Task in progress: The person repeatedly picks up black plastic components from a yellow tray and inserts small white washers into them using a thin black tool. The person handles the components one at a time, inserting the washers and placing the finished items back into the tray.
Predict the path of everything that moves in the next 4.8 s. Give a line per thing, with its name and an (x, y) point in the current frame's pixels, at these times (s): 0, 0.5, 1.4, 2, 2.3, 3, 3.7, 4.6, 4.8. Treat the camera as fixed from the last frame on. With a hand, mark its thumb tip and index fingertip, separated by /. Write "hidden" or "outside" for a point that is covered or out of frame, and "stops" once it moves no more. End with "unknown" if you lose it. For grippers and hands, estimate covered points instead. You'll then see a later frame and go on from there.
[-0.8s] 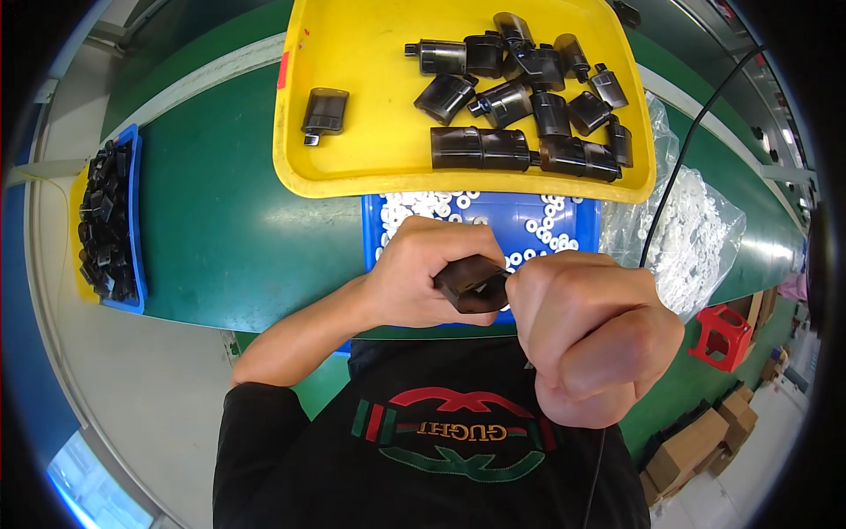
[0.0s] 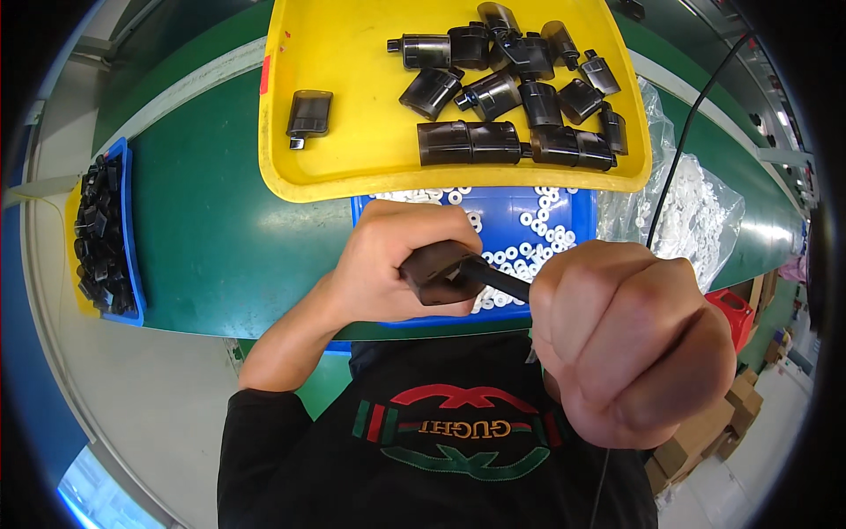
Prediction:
black plastic shell: (440, 272) (441, 275) (417, 261) outside outside outside outside outside hidden
black plastic shell: (309, 116) (309, 116) (309, 116) (309, 116) (309, 116) (324, 101) (338, 86) (510, 127) (466, 203)
thin black tool: (502, 282) hidden hidden (578, 255) (571, 244) (567, 242) (563, 240) (524, 269) (574, 283)
left hand: (464, 301)/(468, 261) (476, 306)/(477, 259) (440, 285)/(435, 253) (306, 65)/(306, 55) outside outside (323, 135)/(313, 98) (424, 249)/(388, 119) (438, 266)/(414, 146)
right hand: (575, 393)/(625, 399) (488, 344)/(541, 368) (523, 251)/(519, 242) (489, 242)/(491, 211) (481, 240)/(471, 217) (480, 240)/(481, 232) (474, 249)/(466, 229) (501, 249)/(503, 233) (507, 261)/(525, 240)

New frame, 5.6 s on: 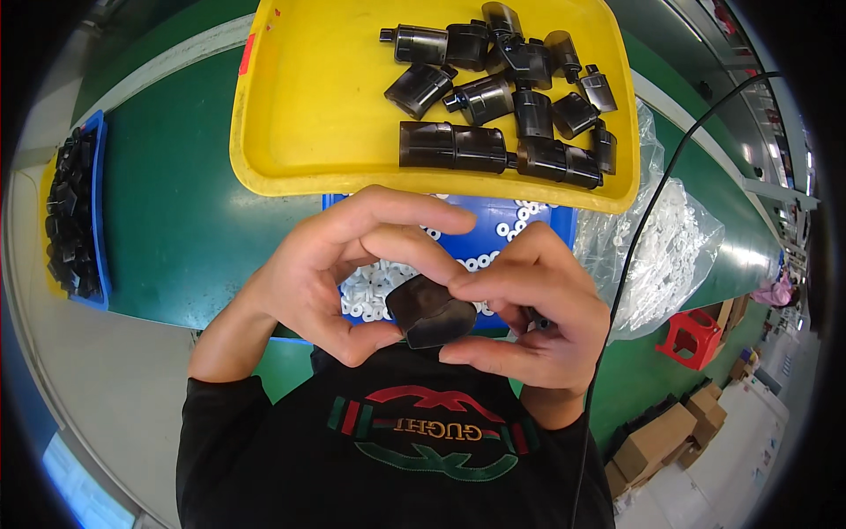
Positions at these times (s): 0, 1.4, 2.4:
thin black tool: (539, 321) (530, 364) hidden
left hand: (389, 343)/(448, 216) (413, 334)/(458, 280) (443, 323)/(439, 286)
right hand: (445, 356)/(453, 289) (447, 342)/(462, 310) (484, 399)/(496, 402)

